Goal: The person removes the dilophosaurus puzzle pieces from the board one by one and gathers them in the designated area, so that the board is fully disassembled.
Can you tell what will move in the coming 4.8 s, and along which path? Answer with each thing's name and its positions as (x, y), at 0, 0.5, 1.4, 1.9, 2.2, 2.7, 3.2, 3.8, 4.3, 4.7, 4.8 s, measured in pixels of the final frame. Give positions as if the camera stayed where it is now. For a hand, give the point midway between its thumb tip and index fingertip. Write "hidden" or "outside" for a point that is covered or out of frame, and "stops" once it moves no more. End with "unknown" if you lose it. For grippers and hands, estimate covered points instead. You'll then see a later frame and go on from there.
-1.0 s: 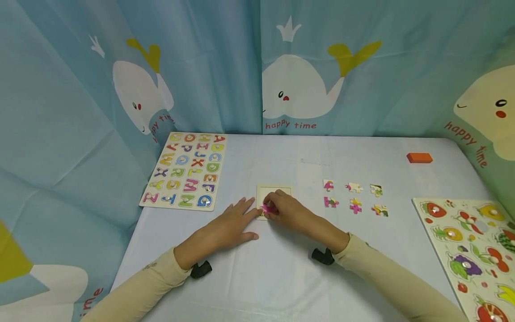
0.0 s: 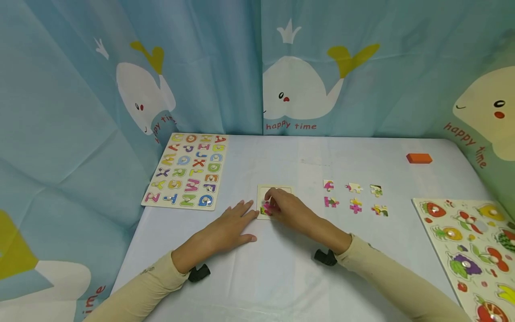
pink and green jigsaw corner piece: (266, 208) (269, 206) (331, 211) (332, 218) stops
right hand: (278, 206) (283, 202) (345, 209) (342, 216) (342, 216) (335, 210) (303, 205) (290, 212) (290, 212) (293, 208) (298, 204)

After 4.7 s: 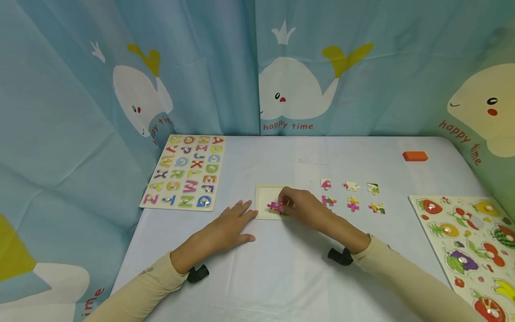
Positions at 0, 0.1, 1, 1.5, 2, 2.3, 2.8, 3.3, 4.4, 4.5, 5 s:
pink jigsaw edge piece: (276, 207) (280, 203) (350, 210) (352, 221) stops
green, pink and yellow jigsaw corner piece: (286, 210) (286, 210) (286, 210) (286, 210) (286, 210) (286, 210) (286, 210) (285, 210) (288, 208) (294, 204) (352, 205)
right hand: (291, 207) (295, 203) (366, 212) (366, 221) (359, 216) (333, 203) (297, 204) (294, 209) (302, 205) (308, 202) (366, 204)

